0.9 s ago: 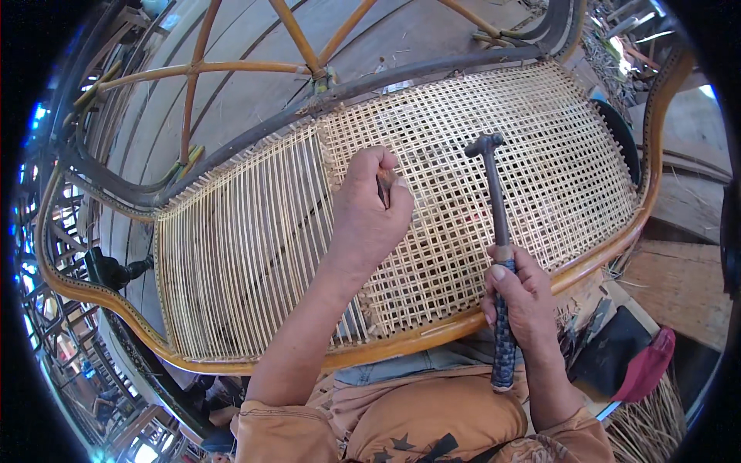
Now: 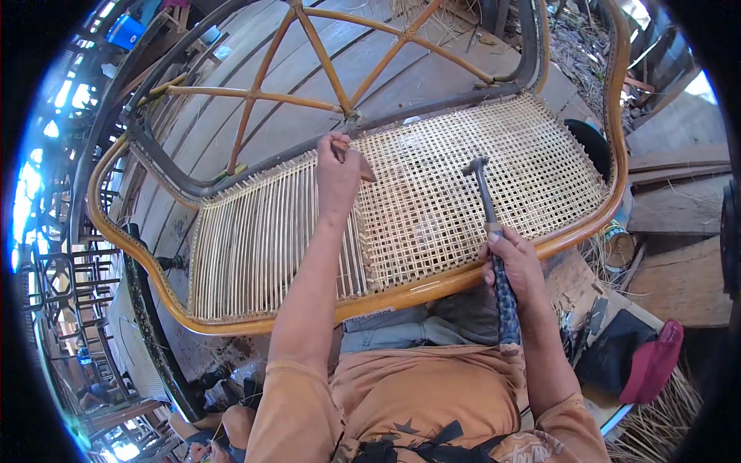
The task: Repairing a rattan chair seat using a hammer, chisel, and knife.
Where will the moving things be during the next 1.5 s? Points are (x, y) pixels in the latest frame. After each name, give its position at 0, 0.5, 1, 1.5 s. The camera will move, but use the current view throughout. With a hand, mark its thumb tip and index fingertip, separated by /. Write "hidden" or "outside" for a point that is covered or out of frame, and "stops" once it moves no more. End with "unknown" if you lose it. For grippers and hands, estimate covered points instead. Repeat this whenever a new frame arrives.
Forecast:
hammer with black wrapped handle: (496, 241) (473, 224) (466, 231) (464, 232)
small brown chisel: (354, 161) (381, 140) (402, 156) (395, 145)
left hand: (351, 146)/(342, 137) (385, 125)/(377, 118) (403, 140)/(395, 129) (398, 130)/(393, 124)
right hand: (492, 235)/(485, 231) (468, 209)/(460, 214) (460, 213)/(454, 220) (463, 208)/(452, 216)

